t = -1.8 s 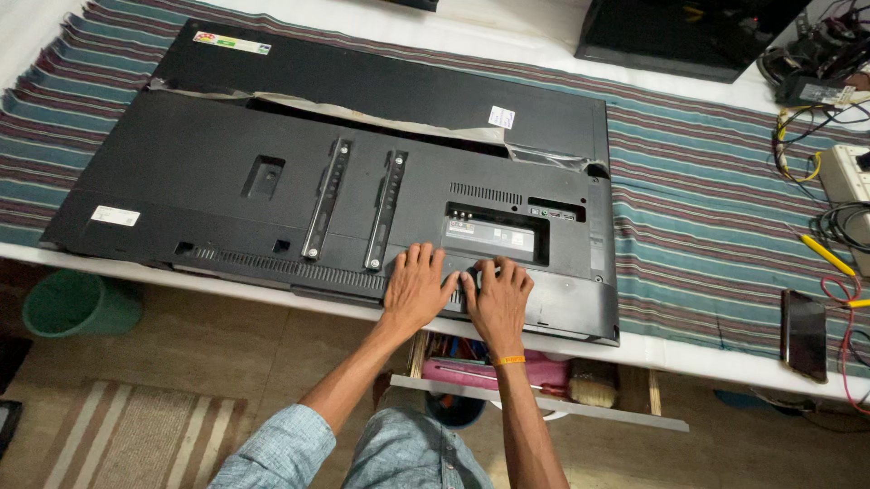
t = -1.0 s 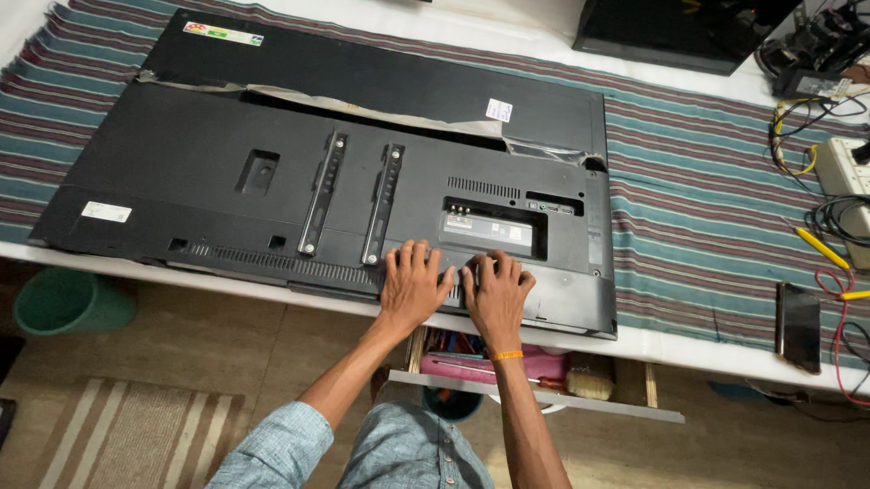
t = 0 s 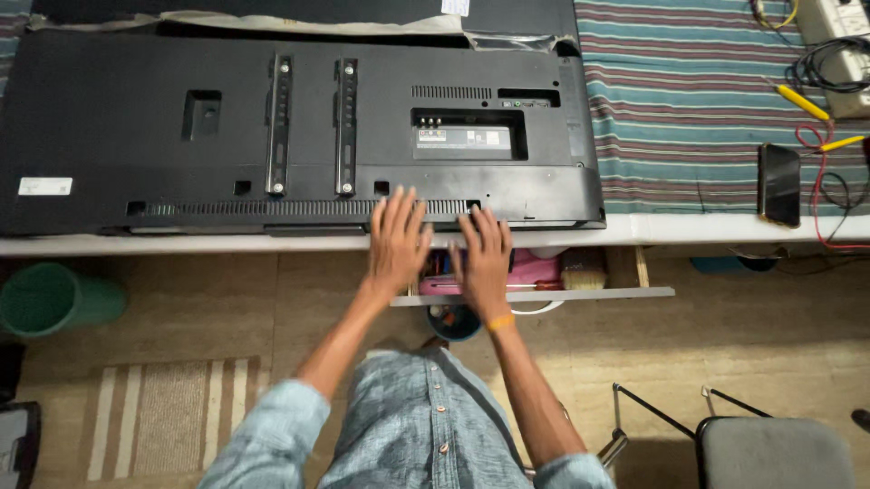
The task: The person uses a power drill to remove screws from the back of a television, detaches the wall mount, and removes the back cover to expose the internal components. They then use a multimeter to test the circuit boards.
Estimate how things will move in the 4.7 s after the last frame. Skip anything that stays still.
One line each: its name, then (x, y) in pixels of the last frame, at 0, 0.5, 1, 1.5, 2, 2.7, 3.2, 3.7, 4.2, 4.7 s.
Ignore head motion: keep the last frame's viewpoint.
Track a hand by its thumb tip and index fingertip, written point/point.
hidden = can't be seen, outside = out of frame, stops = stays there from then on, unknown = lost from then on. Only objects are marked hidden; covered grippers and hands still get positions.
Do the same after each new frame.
blue and black cordless drill: hidden (518, 281) (530, 306) (540, 329) (474, 266) (385, 65) (385, 34) outside outside outside
wooden tool drawer with grey front: (533, 277) (541, 308) (543, 341) (526, 295) hidden hidden hidden hidden hidden hidden
left hand: (429, 232)/(420, 204) (435, 373)/(434, 349) (437, 449)/(446, 421) (436, 347)/(429, 329) (343, 151)/(376, 157) (379, 96)/(386, 104) (362, 76)/(380, 88) (343, 87)/(349, 85) (352, 77)/(348, 40) (363, 40)/outside
right hand: (453, 246)/(463, 221) (490, 300)/(497, 304) (510, 309)/(557, 293) (550, 365)/(570, 324) (460, 279)/(481, 242) (374, 102)/(390, 94) (393, 77)/(393, 30) (399, 19)/outside (386, 12)/outside (385, 26)/(396, 6)

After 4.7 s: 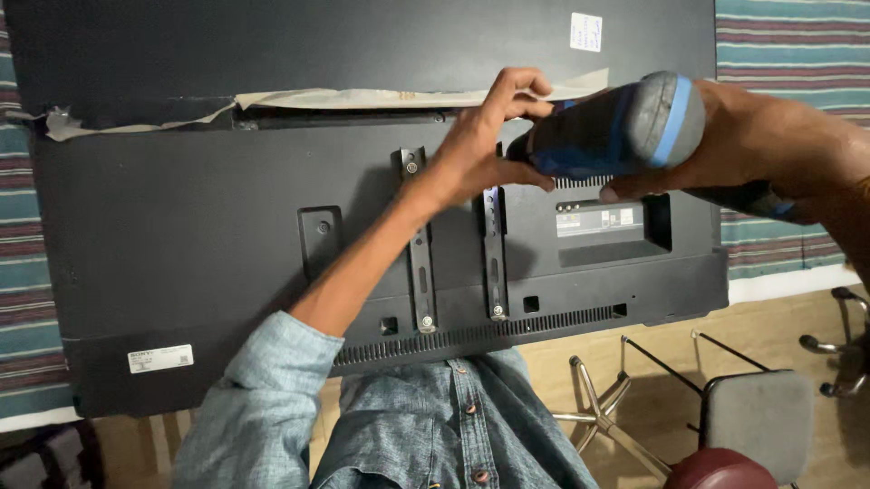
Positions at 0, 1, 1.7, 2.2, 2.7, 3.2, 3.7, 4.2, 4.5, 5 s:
blue and black cordless drill: (614, 132) (703, 341) (654, 435) (655, 418) (634, 327) (667, 420) (580, 439) (568, 437) (554, 394) (553, 405)
silver screw with washer: (498, 311) (498, 311) (498, 311) (498, 311) (498, 311) (511, 302) (403, 284) hidden hidden hidden
left hand: (556, 184)/(550, 83) (503, 156)/(500, 149) (515, 337)/(509, 307) (527, 332)/(517, 306) (520, 323)/(522, 304) (508, 302)/(505, 290) (440, 288)/(437, 286) (455, 342)/(450, 322) (449, 349)/(444, 322) (446, 337)/(441, 323)
right hand: (613, 199)/(606, 135) (677, 377)/(690, 285) (676, 480)/(653, 371) (661, 465)/(640, 353) (641, 394)/(644, 340) (657, 477)/(668, 375) (563, 484)/(575, 395) (556, 481)/(560, 381) (552, 449)/(545, 361) (550, 466)/(552, 359)

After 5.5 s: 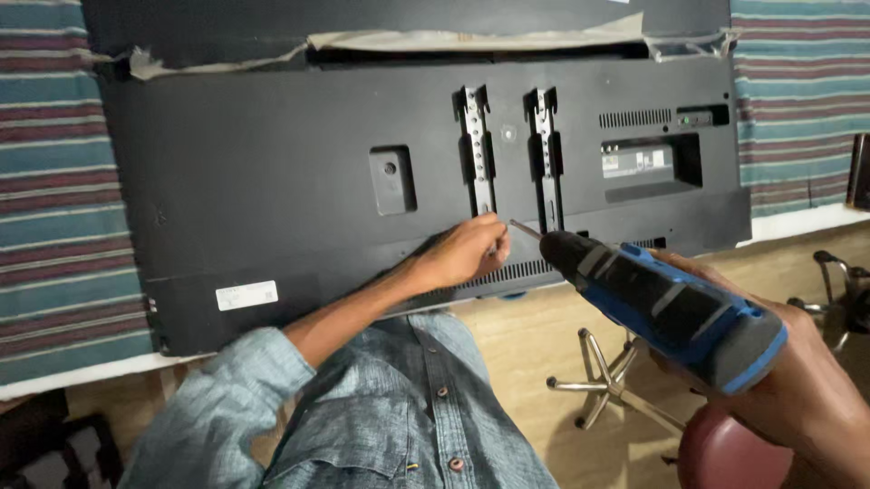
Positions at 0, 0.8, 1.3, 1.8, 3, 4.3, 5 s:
blue and black cordless drill: (666, 310) (591, 135) (575, 35) (670, 163) (706, 214) (182, 108) (150, 64)
metal wall mount bracket: (548, 162) (548, 162) (548, 162) (548, 162) (405, 156) (15, 226) (15, 226)
metal wall mount bracket: (480, 160) (480, 160) (480, 160) (480, 160) (379, 165) outside outside
left hand: (501, 252)/(496, 248) (473, 125)/(475, 103) (472, 123)/(473, 106) (456, 84)/(458, 91) (386, 114)/(370, 130) (46, 140)/(9, 129) (175, 134)/(129, 110)
right hand: (656, 358)/(666, 263) (574, 184)/(589, 151) (579, 121)/(602, 67) (625, 220)/(650, 172) (660, 255)/(678, 218) (171, 168)/(197, 133) (151, 123)/(181, 62)

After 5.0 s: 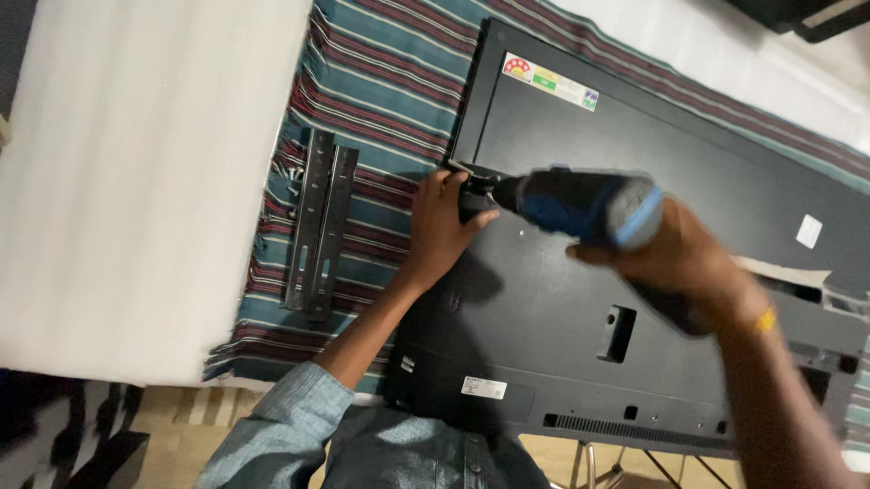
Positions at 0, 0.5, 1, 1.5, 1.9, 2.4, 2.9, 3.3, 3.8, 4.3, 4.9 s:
blue and black cordless drill: (582, 206) (576, 171) (630, 342) outside outside outside outside outside outside outside outside
left hand: (495, 215)/(464, 176) (470, 224)/(454, 189) (443, 214)/(459, 212) (370, 306)/(368, 338) (360, 330)/(368, 353) (394, 342)/(396, 358) (399, 338)/(401, 356) (387, 346)/(393, 359) (490, 365)/(492, 385) (597, 436)/(600, 446) (627, 440)/(636, 430)
right hand: (573, 256)/(592, 207) (563, 232)/(578, 188) (606, 392)/(624, 309) outside/(532, 453) outside/(519, 459) outside outside/(520, 451) outside/(516, 444) outside outside outside

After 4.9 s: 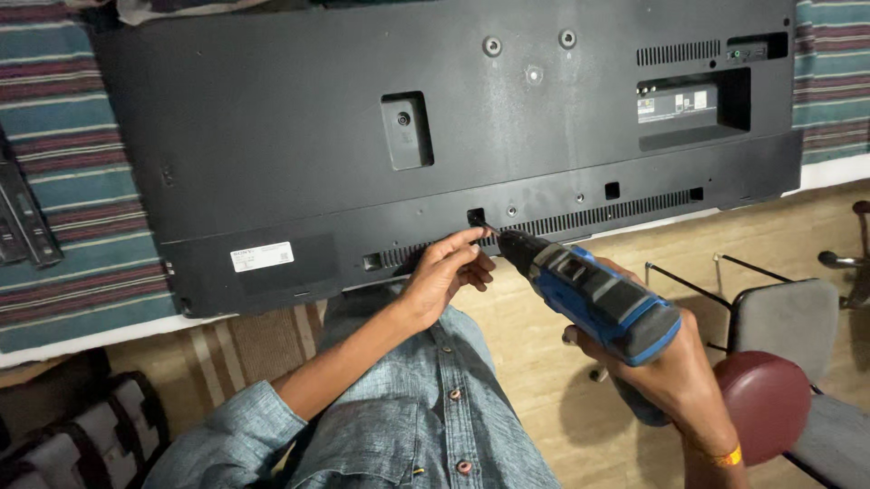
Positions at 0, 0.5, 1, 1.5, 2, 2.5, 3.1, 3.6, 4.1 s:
blue and black cordless drill: (598, 299) (599, 296) (585, 275) (597, 260) (607, 335) (575, 299) (580, 255) (629, 364) (487, 351)
left hand: (474, 249)/(492, 237) (477, 246)/(493, 236) (482, 252)/(497, 250) (466, 261)/(484, 266) (453, 250)/(473, 260) (448, 255)/(464, 270) (452, 254)/(471, 267) (425, 245)/(438, 253) (370, 280)/(392, 277)
right hand: (569, 335)/(591, 260) (575, 337)/(603, 258) (598, 310)/(568, 215) (596, 308)/(599, 242) (581, 369)/(616, 292) (550, 336)/(577, 269) (563, 306)/(567, 228) (609, 406)/(624, 314) (474, 391)/(487, 312)

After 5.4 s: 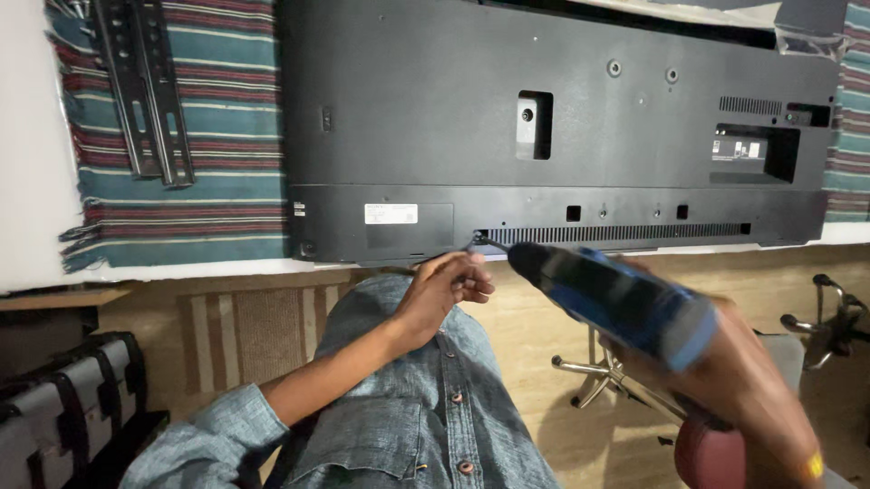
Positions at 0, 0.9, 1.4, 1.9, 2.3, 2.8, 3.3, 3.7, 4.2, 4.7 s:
blue and black cordless drill: (614, 302) (814, 322) (816, 291) (821, 265) (819, 258) (864, 350) (855, 308) (850, 294) (860, 285) outside
left hand: (468, 255)/(484, 265) (665, 244)/(674, 250) (663, 238)/(670, 237) (664, 246)/(673, 244) (673, 257)/(676, 261) (666, 226)/(680, 244) (705, 247)/(711, 256) (691, 245)/(697, 240) (698, 265)/(706, 269) (714, 249)/(720, 260)
right hand: (616, 354)/(620, 283) (783, 342)/(809, 297) (797, 315)/(817, 262) (820, 293)/(806, 230) (828, 292)/(809, 224) (855, 368)/(854, 303) (835, 337)/(856, 288) (839, 318)/(856, 266) outside/(843, 242) outside

